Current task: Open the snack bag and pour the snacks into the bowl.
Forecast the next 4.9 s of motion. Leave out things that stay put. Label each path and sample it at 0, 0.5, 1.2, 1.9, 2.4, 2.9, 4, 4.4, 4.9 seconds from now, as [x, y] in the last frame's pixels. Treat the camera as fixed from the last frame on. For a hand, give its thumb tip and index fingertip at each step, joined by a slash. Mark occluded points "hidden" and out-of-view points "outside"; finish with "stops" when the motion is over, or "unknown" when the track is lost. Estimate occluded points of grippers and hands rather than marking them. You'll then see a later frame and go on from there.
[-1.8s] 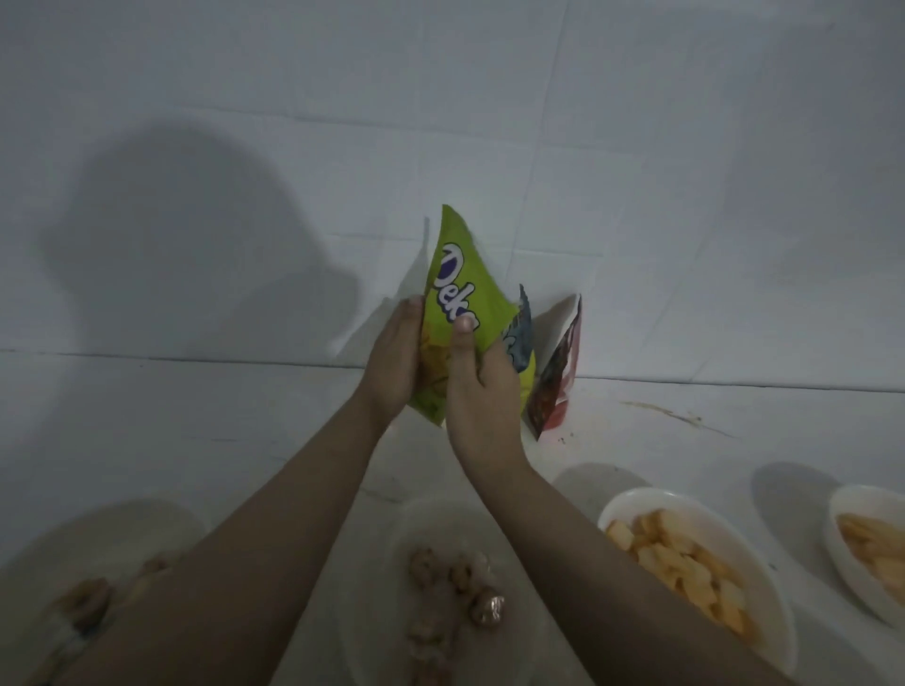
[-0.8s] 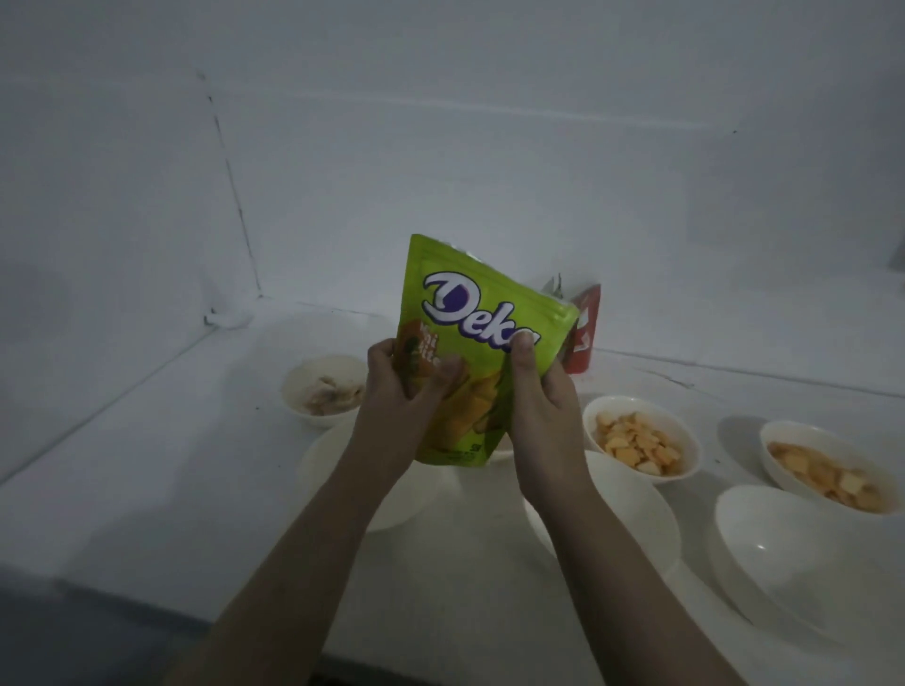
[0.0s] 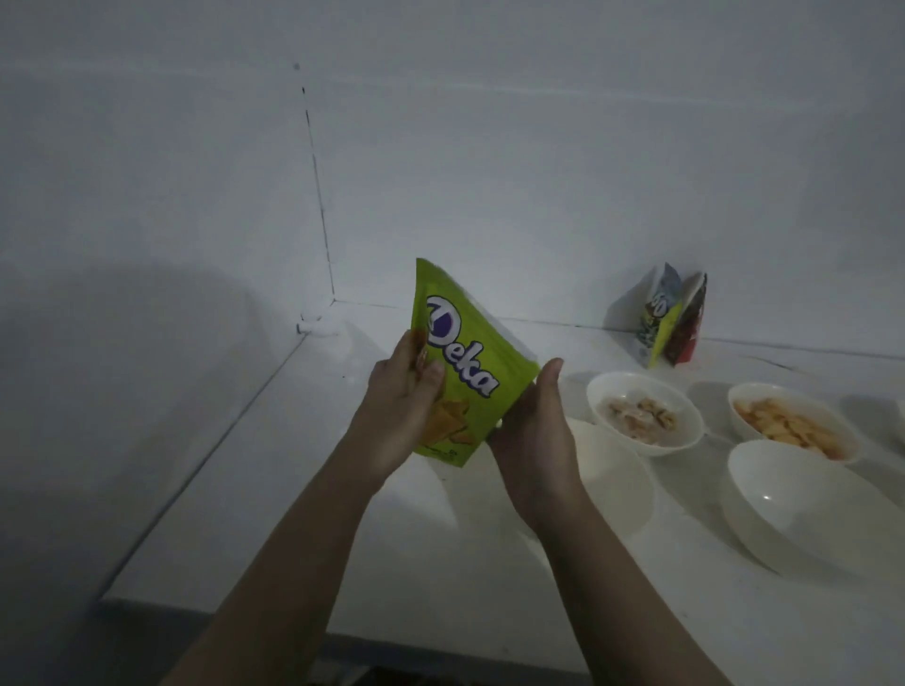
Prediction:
green Deka snack bag: [461, 371] [396, 413] [370, 415] [365, 413] [388, 415] [391, 399] [420, 407] [462, 400] [504, 381]
left hand: [438, 352]/[437, 327] [390, 382]/[401, 365] [379, 380]/[379, 397] [369, 381]/[356, 396] [358, 387]/[351, 401] [368, 381]/[372, 391] [355, 385]/[374, 389] [398, 358]/[402, 362] [433, 341]/[435, 344]
right hand: [543, 360]/[471, 353] [418, 382]/[392, 381] [382, 383]/[371, 400] [377, 388]/[379, 412] [432, 394]/[432, 414] [416, 377]/[397, 398] [468, 385]/[478, 360] [538, 372]/[527, 351] [583, 373]/[588, 349]

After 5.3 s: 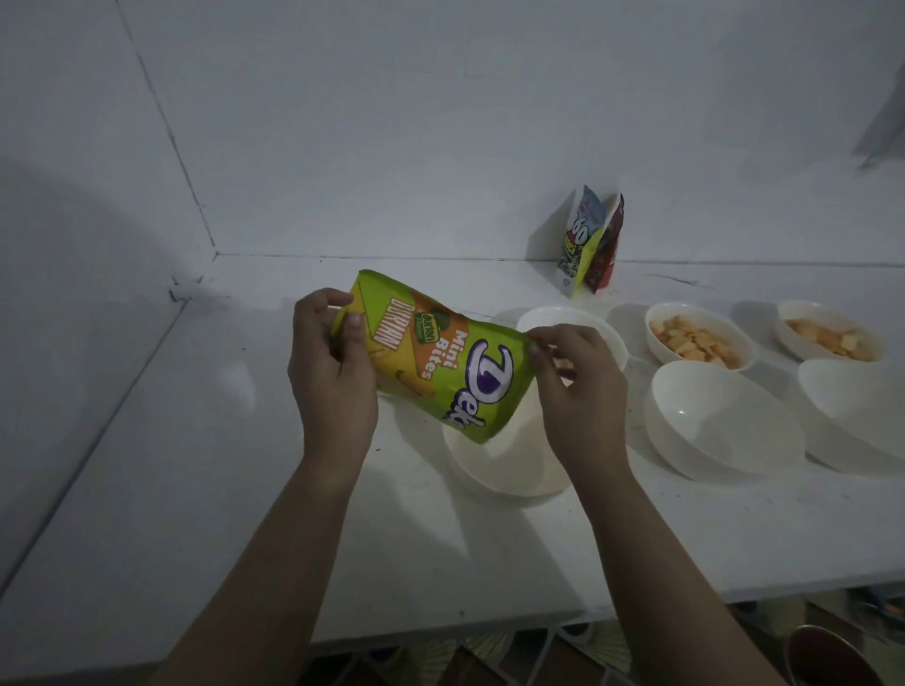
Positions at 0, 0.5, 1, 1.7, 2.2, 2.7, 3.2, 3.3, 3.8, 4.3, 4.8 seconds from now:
green Deka snack bag: [436, 354] [447, 359] [460, 366] [461, 372] [467, 365] [507, 355] [525, 356] [527, 360] [550, 344] [511, 330] [663, 345]
left hand: [350, 311]/[350, 301] [367, 317]/[368, 312] [379, 312]/[383, 309] [385, 313]/[392, 312] [435, 309]/[418, 295] [474, 333]/[425, 292] [490, 327]/[487, 304] [491, 319]/[487, 300] [490, 359]/[495, 334] [461, 313]/[469, 294] [597, 325]/[579, 306]
right hand: [536, 345]/[524, 337] [548, 361]/[532, 350] [555, 374]/[540, 364] [555, 377]/[539, 371] [507, 315]/[488, 316] [573, 341]/[552, 332] [560, 336]/[559, 311] [568, 331]/[563, 328] [597, 309]/[594, 312] [531, 359]/[539, 357] [726, 416]/[758, 400]

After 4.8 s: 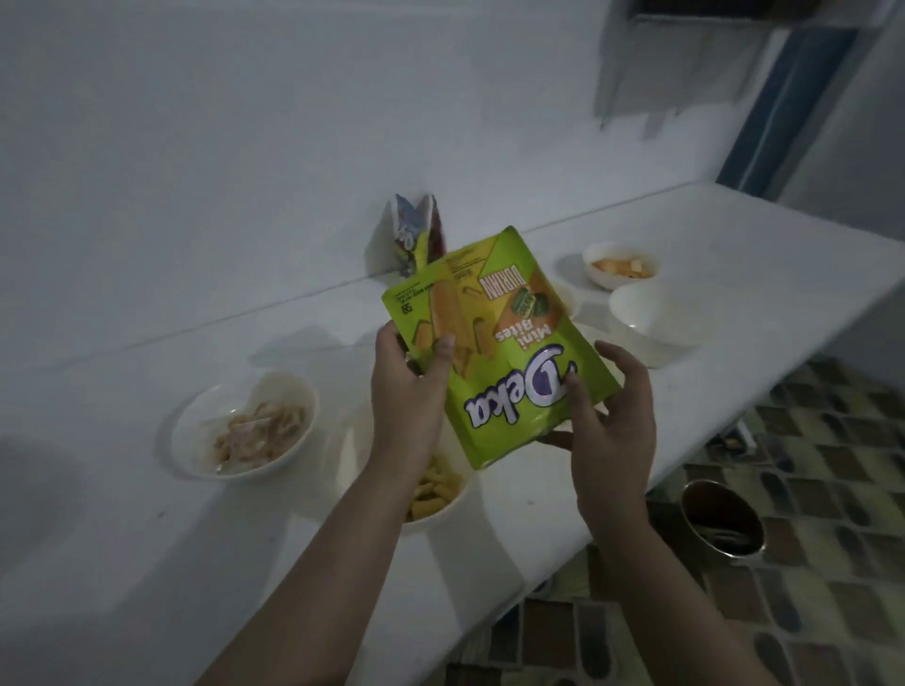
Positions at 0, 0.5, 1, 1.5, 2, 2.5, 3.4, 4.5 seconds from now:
green Deka snack bag: [495, 347] [889, 394] outside [756, 526] [727, 527] stops
blue 360 kuaci snack bag: [412, 235] [412, 235] [412, 235] [412, 235] [412, 235] [412, 235] [412, 235] [431, 205]
left hand: [449, 331]/[428, 318] [858, 399]/[810, 349] [886, 468]/[866, 452] [742, 483]/[732, 474] [760, 482]/[753, 471] outside [417, 232]/[413, 227] [410, 179]/[414, 199]
right hand: [575, 375]/[592, 352] outside outside [802, 534]/[809, 534] [789, 509]/[799, 508] outside [464, 234]/[456, 227] [458, 177]/[445, 168]

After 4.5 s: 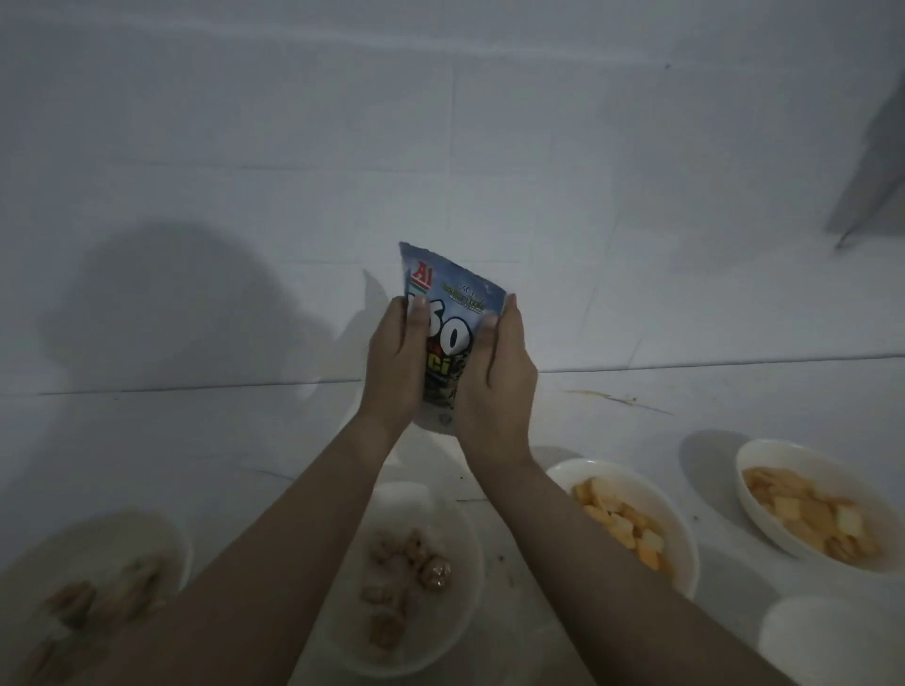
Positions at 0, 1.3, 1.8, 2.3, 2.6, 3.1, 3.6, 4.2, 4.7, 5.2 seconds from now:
blue 360 kuaci snack bag: [448, 339] outside outside outside outside outside outside outside outside outside
left hand: [424, 294]/[439, 316] outside outside outside outside outside outside outside outside outside
right hand: [492, 315]/[476, 294] outside outside outside outside outside outside outside outside outside

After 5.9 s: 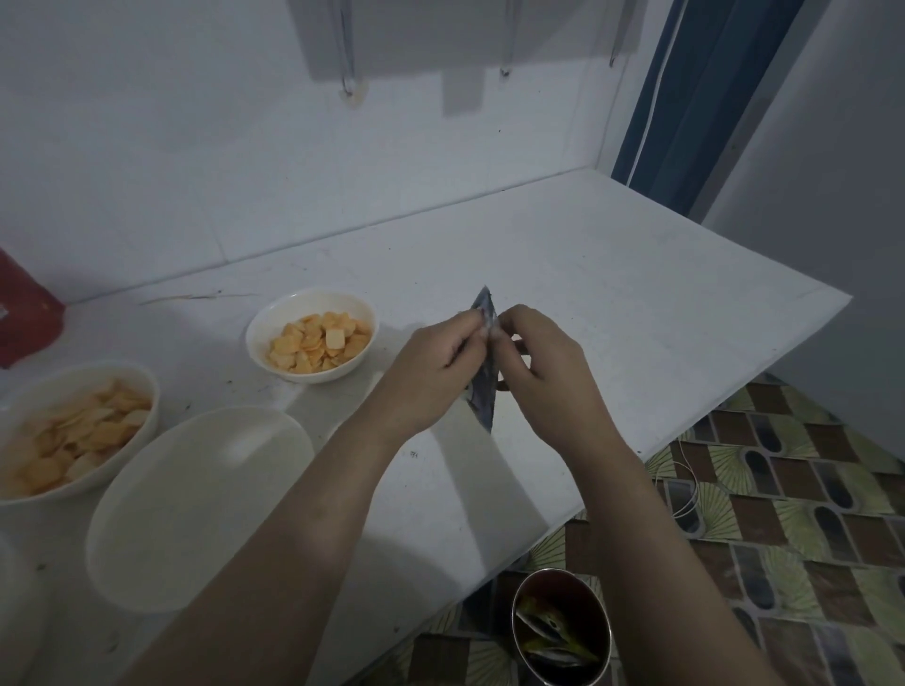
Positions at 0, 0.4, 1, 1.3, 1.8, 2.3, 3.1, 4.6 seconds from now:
blue 360 kuaci snack bag: [485, 361] [482, 359] [486, 357] [485, 365] [467, 341] [463, 338] [462, 355] [460, 343]
left hand: [485, 328]/[469, 358] [477, 325]/[483, 356] [479, 325]/[476, 355] [480, 330]/[477, 348] [460, 314]/[456, 338] [453, 327]/[455, 352] [453, 329]/[466, 353] [455, 303]/[453, 335]
right hand: [495, 331]/[494, 352] [497, 322]/[512, 350] [506, 321]/[520, 349] [504, 324]/[521, 352] [477, 339]/[495, 367] [473, 333]/[481, 359] [464, 345]/[466, 368] [470, 310]/[489, 340]

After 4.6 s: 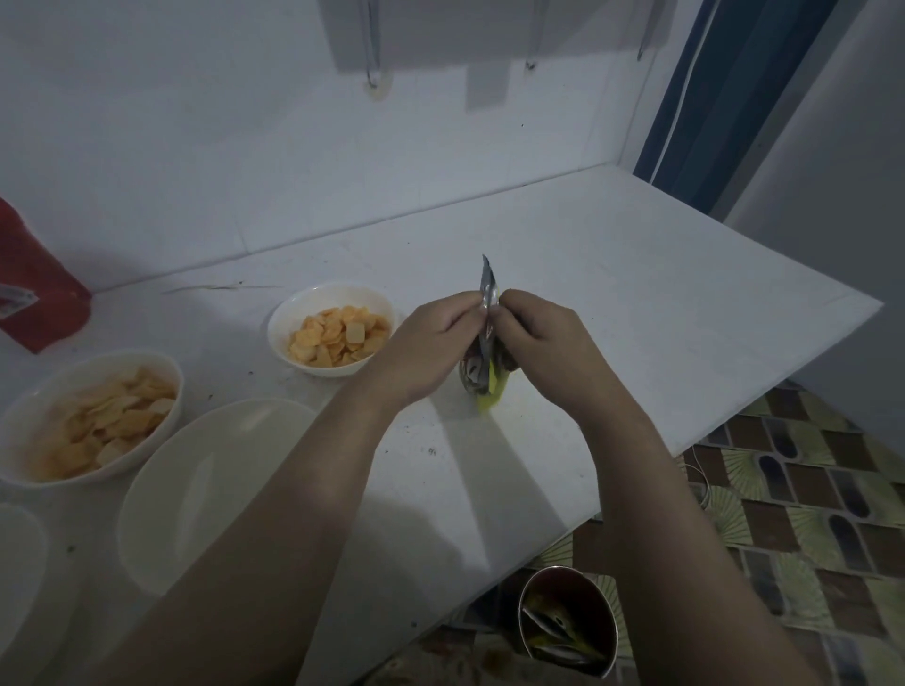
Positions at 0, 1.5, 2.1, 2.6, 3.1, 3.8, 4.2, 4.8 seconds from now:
blue 360 kuaci snack bag: [485, 344] [486, 346] [484, 345] [481, 322] [341, 316] outside outside outside
left hand: [482, 304]/[478, 335] [481, 305]/[497, 327] [475, 304]/[462, 330] [452, 280]/[451, 308] [296, 267]/[295, 313] outside outside outside
right hand: [496, 311]/[515, 341] [493, 295]/[500, 326] [494, 300]/[501, 333] [511, 279]/[525, 313] [373, 257]/[389, 310] outside outside outside

